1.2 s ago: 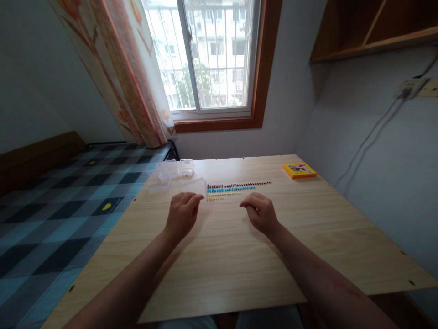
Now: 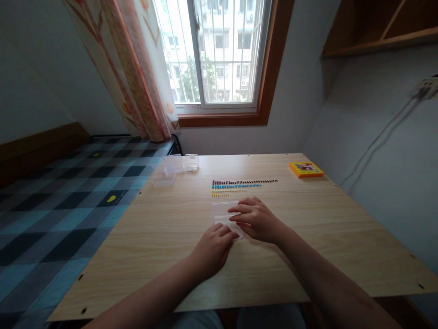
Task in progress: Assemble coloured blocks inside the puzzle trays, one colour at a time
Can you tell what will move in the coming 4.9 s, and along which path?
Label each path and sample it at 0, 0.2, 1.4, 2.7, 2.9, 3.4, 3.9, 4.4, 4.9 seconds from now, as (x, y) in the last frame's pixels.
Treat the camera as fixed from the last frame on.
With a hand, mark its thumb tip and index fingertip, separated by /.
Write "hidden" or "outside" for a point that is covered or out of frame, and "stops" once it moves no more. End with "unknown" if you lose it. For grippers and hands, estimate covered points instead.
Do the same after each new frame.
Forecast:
clear hinged plastic puzzle tray: (228, 220) (229, 221) (230, 225) (231, 225) (230, 225) (232, 225) (236, 228) stops
small brown block: (213, 183) (213, 183) (213, 183) (222, 226) (224, 228) (224, 230) stops
left hand: (231, 243)/(239, 241) (233, 245)/(242, 242) (207, 183)/(213, 181) (223, 230)/(225, 229) (225, 231)/(227, 231) (223, 243)/(228, 213) (228, 252)/(231, 219) stops
right hand: (237, 222)/(230, 222) (237, 224)/(228, 222) (238, 234)/(223, 222) (240, 232)/(224, 221) (240, 232)/(225, 222) (240, 231)/(227, 224) (232, 239)/(229, 239) (237, 236)/(228, 239) (237, 237)/(228, 240)

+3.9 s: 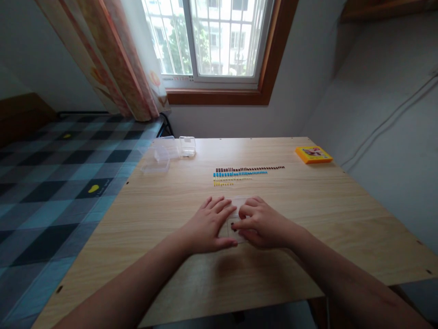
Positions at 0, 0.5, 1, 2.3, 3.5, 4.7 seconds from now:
small brown block: (217, 170) (217, 170) (217, 170) (217, 170) (215, 168) (244, 218)
left hand: (235, 246)/(236, 210) (234, 251)/(236, 212) (236, 250)/(237, 213) (236, 250)/(237, 212) (236, 252)/(237, 213) (221, 211)/(229, 209)
right hand: (240, 233)/(235, 232) (245, 229)/(235, 233) (244, 230)/(234, 233) (245, 211)/(236, 214) (215, 168)/(215, 166) (249, 222)/(244, 222)

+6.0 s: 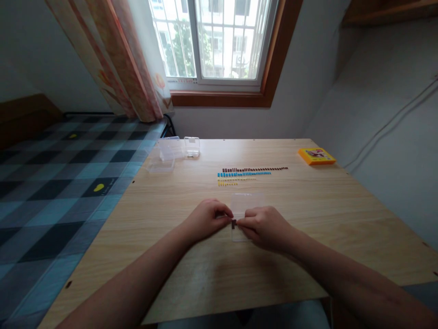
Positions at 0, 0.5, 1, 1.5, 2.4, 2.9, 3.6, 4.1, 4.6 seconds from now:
left hand: (229, 219)/(233, 221) (230, 219)/(232, 220) (229, 219)/(232, 221) (229, 219)/(232, 220) (229, 219)/(233, 221) (229, 219)/(233, 221) (222, 214)/(224, 215) (215, 172)/(215, 173) (217, 168)/(217, 166)
right hand: (242, 226)/(241, 231) (242, 225)/(243, 229) (241, 226)/(241, 231) (239, 226)/(239, 230) (244, 226)/(244, 231) (243, 225)/(246, 231) (243, 223)/(246, 230) (275, 202)/(269, 200) (280, 186)/(276, 185)

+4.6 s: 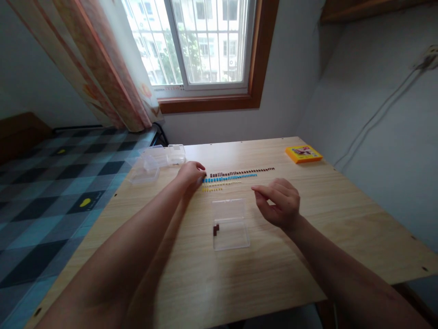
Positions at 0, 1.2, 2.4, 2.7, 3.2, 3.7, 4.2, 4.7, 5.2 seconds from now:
small brown block: (205, 174) (199, 169) (218, 229) (219, 231) (228, 234) (228, 236) (226, 235) (223, 232) (221, 228)
left hand: (205, 175)/(204, 172) (197, 170)/(199, 170) (222, 235)/(221, 228) (221, 237)/(221, 233) (207, 225)/(210, 229) (214, 247)/(207, 248) stops
right hand: (257, 192)/(252, 192) (254, 199)/(248, 198) (226, 235)/(220, 235) (224, 236)/(221, 235) (232, 233)/(237, 239) (235, 233)/(232, 240) (236, 235)/(232, 240) (233, 233)/(228, 236) (230, 233)/(224, 234)

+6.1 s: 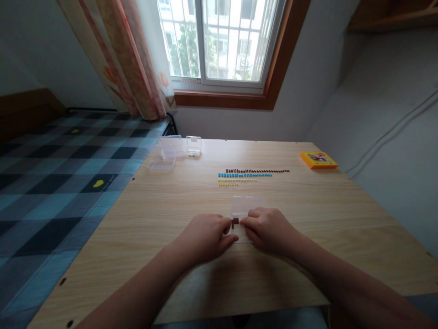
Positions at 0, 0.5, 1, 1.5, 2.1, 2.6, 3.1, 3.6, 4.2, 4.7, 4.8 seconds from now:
small brown block: (227, 171) (227, 171) (227, 171) (218, 167) (201, 178) (200, 180) (246, 222) (247, 228) (245, 230) stops
left hand: (234, 236)/(224, 239) (208, 190)/(210, 186) (215, 172)/(217, 170) (214, 163)/(217, 168) (201, 181)/(200, 183) (200, 182)/(198, 183) (244, 224)/(238, 227) (248, 232)/(240, 233) (230, 229)/(216, 235) (230, 236)/(220, 239) (230, 235)/(220, 239)
right hand: (247, 227)/(243, 229) (276, 199)/(266, 198) (282, 181)/(275, 181) (283, 180)/(276, 180) (281, 184)/(275, 184) (272, 200)/(266, 199) (255, 229)/(250, 229) (253, 233)/(248, 233) (251, 229)/(251, 234) stops

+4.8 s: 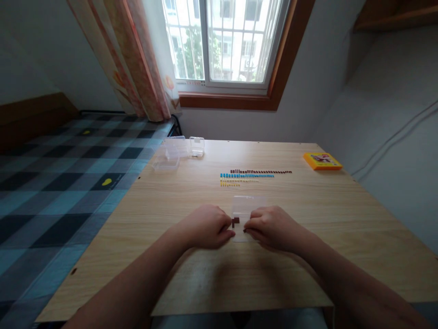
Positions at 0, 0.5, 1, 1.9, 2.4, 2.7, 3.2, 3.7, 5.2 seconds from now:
small brown block: (245, 230) (246, 226) (243, 221) stops
left hand: (231, 234)/(221, 237) (230, 234)/(221, 237) (232, 235)/(222, 237) (232, 235)/(222, 237) (232, 236)/(222, 238) (233, 236)/(223, 237) (215, 205)/(209, 215) (217, 177)/(219, 173) (211, 171)/(212, 171)
right hand: (251, 229)/(249, 234) (252, 225)/(248, 230) (248, 225)/(245, 229) (249, 225)/(250, 232) (248, 225)/(248, 231) (248, 225)/(249, 230) (262, 218)/(252, 217) (292, 182)/(285, 183) (285, 183)/(279, 185)

